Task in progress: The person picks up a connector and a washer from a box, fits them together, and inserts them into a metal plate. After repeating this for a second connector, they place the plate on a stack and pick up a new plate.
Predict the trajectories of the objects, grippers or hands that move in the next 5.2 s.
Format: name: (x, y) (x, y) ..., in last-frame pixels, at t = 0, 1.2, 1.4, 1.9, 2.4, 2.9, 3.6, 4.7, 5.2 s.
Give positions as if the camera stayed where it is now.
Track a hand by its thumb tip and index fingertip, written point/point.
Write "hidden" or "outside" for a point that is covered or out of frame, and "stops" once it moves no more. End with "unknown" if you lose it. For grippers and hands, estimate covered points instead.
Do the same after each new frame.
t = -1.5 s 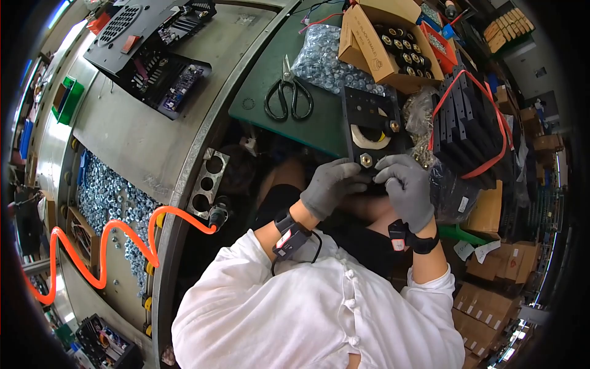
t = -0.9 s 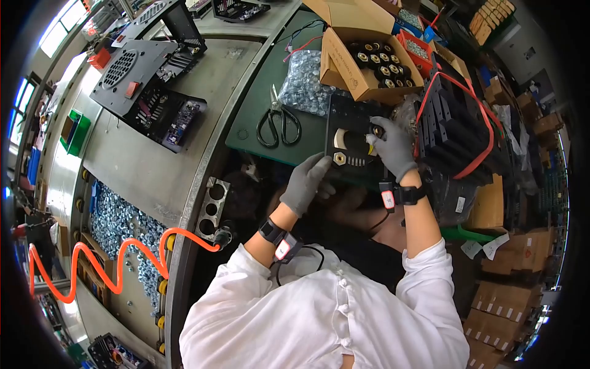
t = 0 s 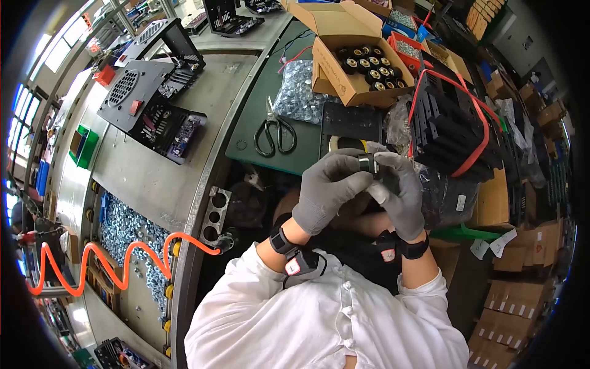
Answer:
black perforated metal plate: (351, 132) (351, 132) (351, 132) (351, 132) (351, 132) (351, 132) (351, 132) (352, 154) (338, 153)
black and brass connector: hidden hidden hidden hidden hidden (333, 165) (333, 165) (336, 170) (327, 188)
black and brass connector: (367, 164) (344, 156) (348, 153) (357, 159) (357, 163) (361, 171) (360, 177) (369, 192) (365, 188)
black washer with nut: hidden hidden hidden hidden hidden hidden (366, 178) (376, 196) (377, 201)
left hand: (367, 180)/(366, 167) (323, 153)/(343, 150) (327, 152)/(347, 152) (334, 156)/(352, 157) (336, 159)/(355, 159) (343, 166)/(361, 167) (347, 174)/(364, 174) (352, 194)/(367, 187) (350, 208)/(369, 195)
right hand: (374, 181)/(381, 157) (366, 157)/(376, 139) (362, 160)/(373, 139) (366, 161)/(374, 146) (374, 163)/(379, 157) (371, 177)/(373, 170) (365, 188)/(371, 177) (372, 211)/(377, 197) (372, 216)/(379, 201)

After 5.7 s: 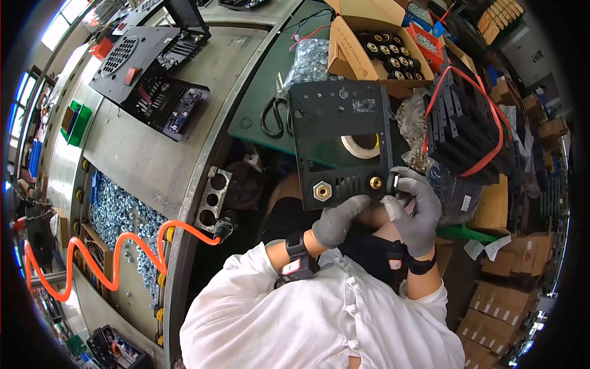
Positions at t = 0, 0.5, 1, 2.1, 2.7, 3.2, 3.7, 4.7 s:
black perforated metal plate: (341, 137) (332, 121) (343, 116) (340, 117) (394, 104) (483, 135) (532, 213) hidden
black and brass connector: (322, 191) (324, 187) (333, 189) (345, 205) (376, 203) (451, 210) (548, 217) hidden
black and brass connector: (375, 183) (376, 167) (389, 168) (403, 168) (446, 183) (486, 212) hidden hidden
black washer with nut: (393, 184) (381, 168) (393, 168) (406, 168) (453, 186) (501, 223) hidden hidden
left hand: (365, 208)/(374, 196) (369, 201)/(378, 184) (378, 199)/(391, 187) (393, 196)/(404, 181) (432, 201)/(439, 183) (460, 225)/(468, 215) (471, 253)/(474, 230) (392, 102)/(387, 89)
right hand: (385, 201)/(395, 185) (382, 182)/(385, 171) (393, 181)/(398, 160) (419, 171)/(424, 153) (455, 219)/(463, 197) (483, 245)/(507, 229) (536, 233)/(533, 227) (502, 199)/(506, 189)

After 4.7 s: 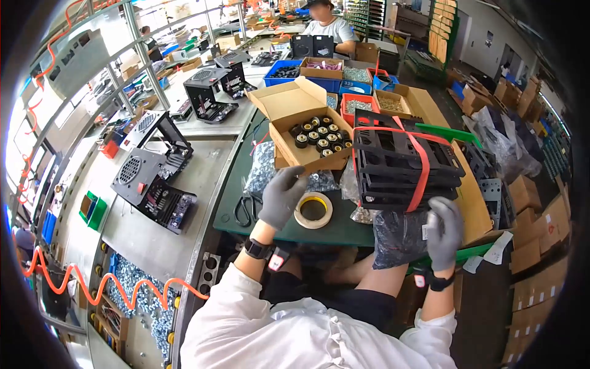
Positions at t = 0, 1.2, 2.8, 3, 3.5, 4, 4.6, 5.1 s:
black perforated metal plate: (404, 143) (398, 171) (320, 226) (310, 216) (307, 205) stops
black and brass connector: hidden hidden hidden hidden hidden hidden (312, 202) (315, 222)
left hand: (306, 181)/(304, 171) (349, 156)/(356, 144) (276, 189)/(307, 190) (282, 226)/(284, 219) (299, 230)/(294, 217) (293, 231)/(288, 219) (287, 231)/(282, 218) (300, 241)/(294, 217)
right hand: (436, 212)/(436, 201) (399, 205)/(397, 197) (340, 266)/(344, 272) (332, 242)/(327, 240) (293, 147)/(302, 126) (298, 147)/(300, 139) (308, 213)/(311, 198) (325, 222)/(310, 218)

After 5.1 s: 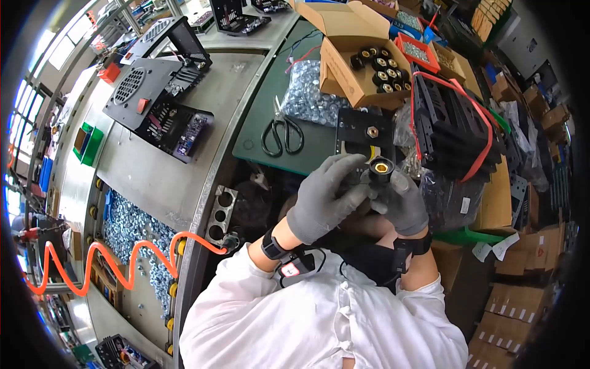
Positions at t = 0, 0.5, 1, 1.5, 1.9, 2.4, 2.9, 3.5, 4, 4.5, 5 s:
black and brass connector: (381, 170) (380, 182) (356, 154) (339, 146) (342, 150) (336, 171) (337, 190) (362, 187) stops
black washer with nut: hidden hidden hidden hidden hidden (340, 170) (359, 171) (368, 178) (366, 183) stops
left hand: (362, 191)/(359, 159) (376, 199)/(382, 179) (337, 150)/(352, 150) (320, 146)/(337, 144) (320, 147)/(339, 145) (320, 166)/(336, 164) (324, 186)/(335, 181) (350, 185)/(365, 178) stops
right hand: (398, 173)/(371, 163) (387, 185)/(376, 169) (366, 151)/(373, 130) (364, 155)/(370, 134) (369, 158)/(375, 149) (334, 179)/(341, 166) (355, 177)/(357, 171) (366, 187)/(369, 179) (366, 192)/(365, 178) (367, 190)/(360, 175) (367, 191)/(359, 181)

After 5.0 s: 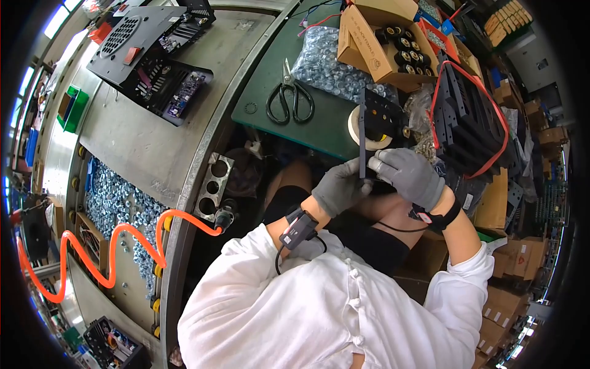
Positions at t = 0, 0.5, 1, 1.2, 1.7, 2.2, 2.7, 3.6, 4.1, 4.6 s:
black perforated metal plate: (378, 129) (382, 129) (382, 129) (381, 129) (364, 122) (368, 121) (379, 113) stops
black and brass connector: (372, 167) (380, 167) (379, 164) (372, 162) (350, 144) (349, 137) stops
black and brass connector: (406, 133) (406, 133) (406, 133) (406, 133) (394, 112) (459, 143) (460, 152) (418, 161) (414, 150) (404, 143)
black washer with nut: (379, 166) (381, 167) (380, 164) (372, 162) (350, 144) (349, 137) stops
left hand: (357, 163)/(372, 158) (359, 160)/(376, 159) (372, 181)/(381, 162) (357, 170)/(370, 156) (347, 161)/(352, 149) (339, 148)/(326, 119) (399, 158)/(398, 130) (384, 176)/(385, 165) (384, 166)/(389, 148) (379, 157)/(372, 137)
right hand: (381, 174)/(375, 163) (395, 168)/(390, 153) (402, 173)/(393, 164) (392, 185)/(385, 173) (384, 124)/(387, 105) (422, 147)/(416, 125) (441, 137)/(410, 136) (385, 151)/(387, 142) (399, 123)/(386, 130) (390, 128)/(387, 128)

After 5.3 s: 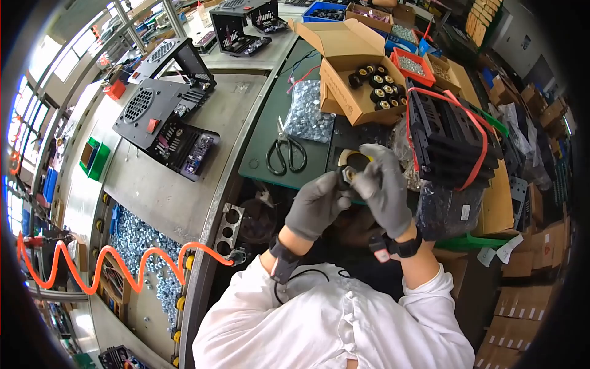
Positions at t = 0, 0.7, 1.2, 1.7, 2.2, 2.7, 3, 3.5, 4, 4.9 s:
black perforated metal plate: (359, 148) (359, 148) (359, 148) (359, 148) (359, 148) (351, 178) (348, 174) (347, 177) (327, 175) (337, 156)
black and brass connector: (337, 175) (337, 175) (337, 175) (337, 175) (337, 175) (332, 202) (330, 200) (328, 202) (320, 219) (330, 223)
black and brass connector: (347, 175) (360, 176) (365, 194) (363, 202) (359, 208) (371, 209) (370, 207) (369, 205) (365, 205) (381, 194)
black washer with nut: (337, 175) (337, 175) (337, 175) (337, 175) (337, 175) (332, 202) (330, 200) (328, 202) (320, 219) (330, 223)
black washer with nut: hidden hidden (369, 192) (366, 201) (366, 197) (376, 221) (376, 219) (376, 216) (364, 205) (382, 194)
left hand: (325, 175)/(346, 174) (337, 176)/(359, 172) (349, 191)/(370, 189) (348, 199)/(368, 198) (345, 205)/(358, 204) (364, 228)/(374, 213) (351, 215)/(370, 209) (359, 219)/(368, 211) (356, 236)/(365, 221) (379, 220)/(386, 205)
right hand: (354, 177)/(365, 151) (369, 182)/(377, 167) (369, 199)/(373, 192) (366, 215)/(371, 199) (366, 204)/(372, 192) (372, 235)/(380, 220) (374, 232)/(379, 218) (373, 229)/(379, 217) (367, 215)/(367, 204) (388, 207)/(385, 180)

